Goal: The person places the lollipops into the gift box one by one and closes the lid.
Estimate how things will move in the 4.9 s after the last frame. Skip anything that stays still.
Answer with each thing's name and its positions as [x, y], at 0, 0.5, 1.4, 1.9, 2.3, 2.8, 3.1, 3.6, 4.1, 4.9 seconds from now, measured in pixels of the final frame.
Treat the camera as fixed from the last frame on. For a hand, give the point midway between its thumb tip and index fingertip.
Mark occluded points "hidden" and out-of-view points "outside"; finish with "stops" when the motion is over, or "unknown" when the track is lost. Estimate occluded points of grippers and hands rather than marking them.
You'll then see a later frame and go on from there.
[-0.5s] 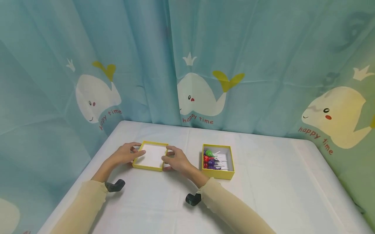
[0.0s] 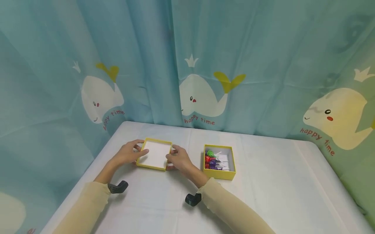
yellow gift box lid: [155, 154] [160, 143] [167, 138] [171, 135] [177, 134] [193, 139] [203, 143] [216, 148] [220, 156] [219, 159]
left hand: [145, 147] [149, 138] [152, 134] [156, 134] [164, 136] [178, 141] [189, 146] [202, 153] [207, 160] [206, 163]
right hand: [168, 151] [173, 141] [179, 134] [182, 133] [190, 134] [207, 141] [217, 147] [230, 154] [234, 161] [232, 165]

